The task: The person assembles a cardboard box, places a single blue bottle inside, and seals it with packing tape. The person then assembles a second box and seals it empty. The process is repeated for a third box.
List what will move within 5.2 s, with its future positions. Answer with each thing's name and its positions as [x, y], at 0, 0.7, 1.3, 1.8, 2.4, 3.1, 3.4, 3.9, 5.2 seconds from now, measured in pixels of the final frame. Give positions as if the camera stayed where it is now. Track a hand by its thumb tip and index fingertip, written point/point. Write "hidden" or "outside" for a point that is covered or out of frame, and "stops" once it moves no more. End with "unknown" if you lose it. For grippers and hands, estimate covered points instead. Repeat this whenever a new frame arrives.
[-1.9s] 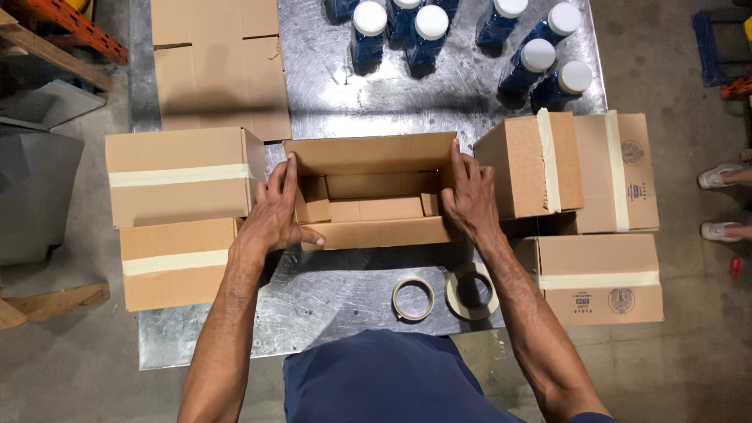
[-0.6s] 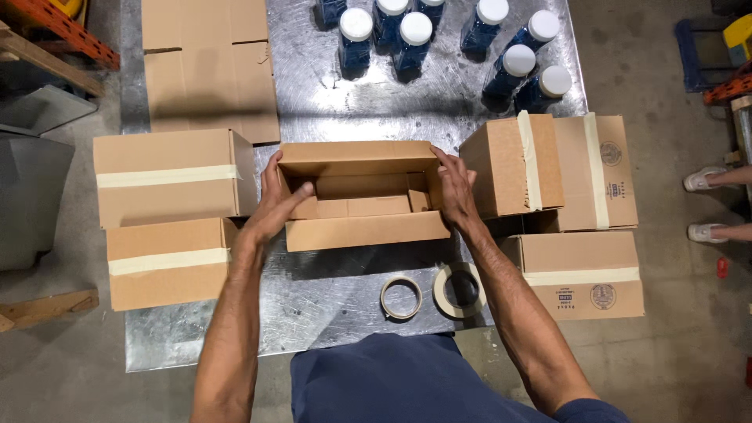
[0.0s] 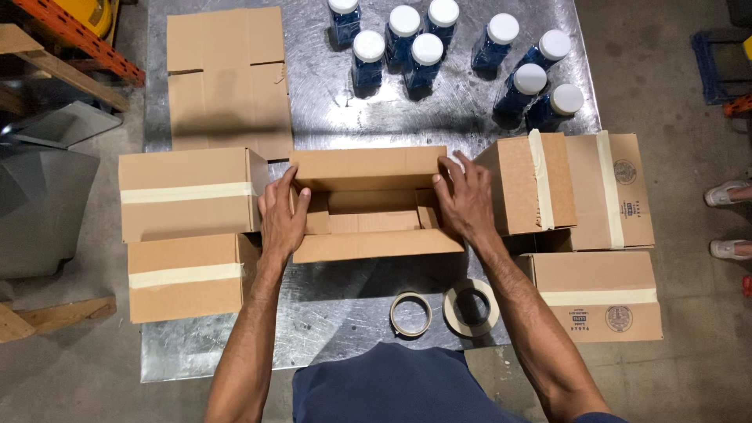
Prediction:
blue bottle with white cap: [368, 62] [368, 62] [368, 62] [367, 60] [367, 67] [376, 82] [385, 131] [377, 182] [370, 192]
left hand: [307, 191]/[296, 168] [296, 191]/[297, 169] [330, 99]/[330, 81] [378, 68]/[350, 22] [381, 75]/[365, 37] [394, 97]/[372, 52] [403, 153]/[379, 95] [390, 214]/[373, 161] [282, 196]/[258, 173]
right hand: [437, 178]/[440, 160] [428, 160]/[427, 160] [441, 182]/[429, 160] [445, 184]/[436, 162] [448, 182]/[433, 162] [448, 190]/[433, 169] [450, 186]/[434, 165] [447, 184]/[434, 164] [458, 172]/[463, 139]

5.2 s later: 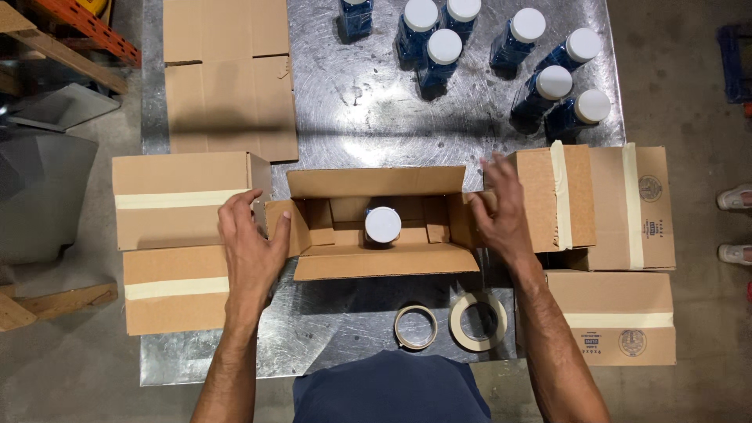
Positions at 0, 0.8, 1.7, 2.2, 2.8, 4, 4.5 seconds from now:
thin roll of masking tape: [415, 327] [415, 327] [415, 327] [415, 327] [412, 324] [395, 191] [394, 200]
left hand: [284, 216]/[259, 190] [325, 288]/[311, 223] [328, 225]/[328, 196] [387, 240]/[389, 209] [390, 241]/[395, 213] [381, 189]/[380, 182] [362, 194]/[365, 195]
right hand: [473, 191]/[481, 158] [449, 288]/[447, 236] [450, 227]/[455, 181] [449, 227]/[436, 207] [429, 339]/[429, 333] [404, 213]/[400, 203] [398, 217]/[400, 193]

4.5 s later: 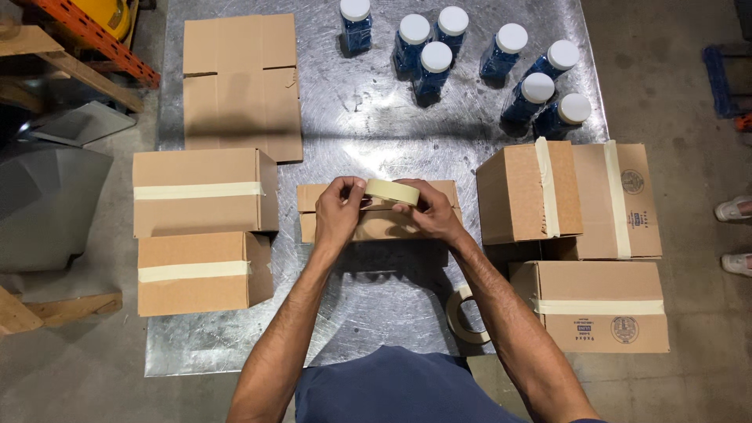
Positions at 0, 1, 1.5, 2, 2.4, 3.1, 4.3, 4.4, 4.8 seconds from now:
thin roll of masking tape: [391, 193] [376, 212] [380, 197] [371, 205] [369, 202] [367, 205] stops
left hand: [361, 184]/[364, 186] [323, 205]/[324, 204] [305, 206]/[307, 203] [294, 208]/[295, 207] [293, 208]/[293, 206] [295, 211]/[297, 209] [294, 209]/[293, 212] stops
right hand: [395, 208]/[397, 186] [387, 217]/[389, 204] [401, 204]/[397, 189] [385, 216]/[385, 194] [389, 214]/[387, 195] [386, 215]/[385, 195] [384, 219]/[381, 197] stops

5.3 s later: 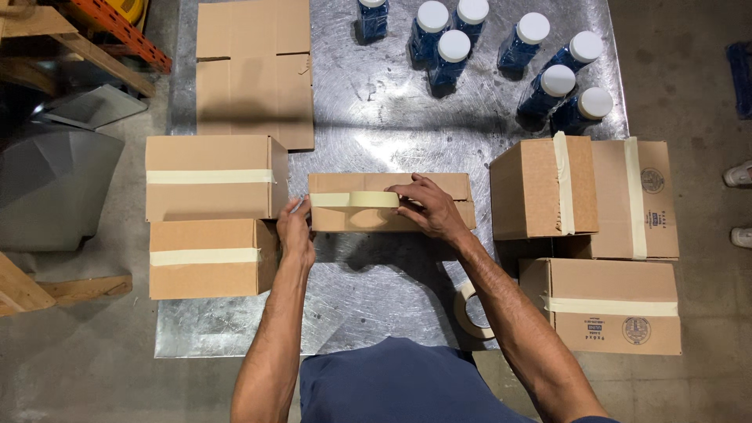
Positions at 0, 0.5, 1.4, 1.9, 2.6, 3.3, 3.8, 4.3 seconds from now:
thin roll of masking tape: [375, 200] [374, 198] [393, 197] [421, 193] [460, 193] [462, 196] [477, 196] [490, 198]
left hand: [310, 195]/[299, 196] [328, 206]/[329, 195] [352, 220]/[357, 201] [352, 220]/[353, 196] [356, 220]/[353, 193] [377, 226]/[396, 204] stops
right hand: [394, 209]/[388, 188] [393, 207]/[388, 186] [405, 210]/[405, 186] [430, 196]/[427, 176] [452, 206]/[447, 182] [463, 200]/[466, 181] [464, 199]/[467, 184] [477, 202]/[480, 188]

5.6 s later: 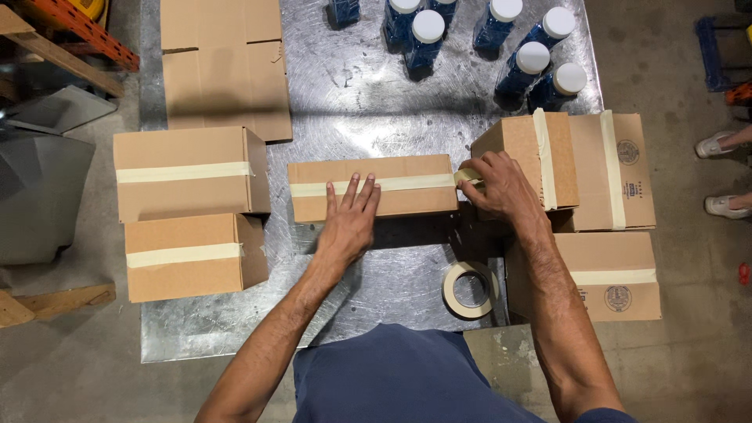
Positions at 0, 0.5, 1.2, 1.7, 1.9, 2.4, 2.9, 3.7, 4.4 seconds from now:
long cardboard box: [372, 188] [372, 190] [371, 188] [357, 191] stops
thin roll of masking tape: [471, 179] [467, 178] [467, 180] [451, 185] [452, 183] [453, 184] [456, 182] [457, 171] [457, 172]
left hand: [367, 217]/[380, 187] [454, 219]/[456, 181] [350, 209]/[321, 177] [317, 205]/[288, 179] [317, 201]/[297, 174] [411, 203]/[429, 176] [431, 187]/[438, 176] [439, 180]/[439, 175] [441, 179]/[439, 174]
right hand: [459, 184]/[464, 168] [458, 184]/[458, 172] [460, 184]/[458, 172] [445, 189]/[440, 176] [446, 188]/[440, 176] [443, 187]/[441, 176] [448, 190]/[443, 172] [445, 174]/[445, 178] [448, 174]/[450, 175]

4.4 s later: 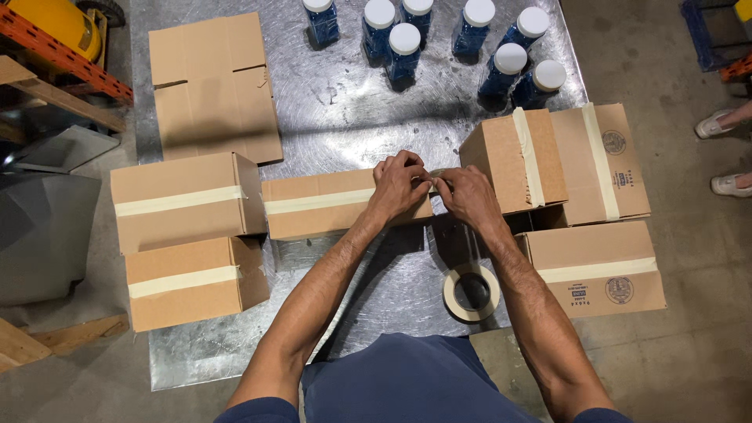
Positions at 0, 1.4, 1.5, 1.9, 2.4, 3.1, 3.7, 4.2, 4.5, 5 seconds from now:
thin roll of masking tape: [444, 177] [443, 182] [443, 184] hidden hidden [445, 208] [417, 277] [410, 279] stops
left hand: [429, 186]/[427, 182] [430, 185]/[428, 182] [430, 186]/[427, 184] [429, 189]/[426, 188] [431, 188]/[427, 187] [432, 189]/[430, 172] [428, 191]/[426, 159] [379, 171]/[379, 155] [317, 216]/[288, 192] [301, 213]/[262, 200]
right hand: [436, 181]/[438, 182] [437, 181]/[436, 182] [437, 181]/[436, 183] [433, 180]/[433, 185] [432, 175]/[429, 178] [450, 191]/[445, 188] [425, 296]/[419, 286] [416, 244]/[420, 235] [418, 207]/[424, 186] [419, 206]/[428, 185]

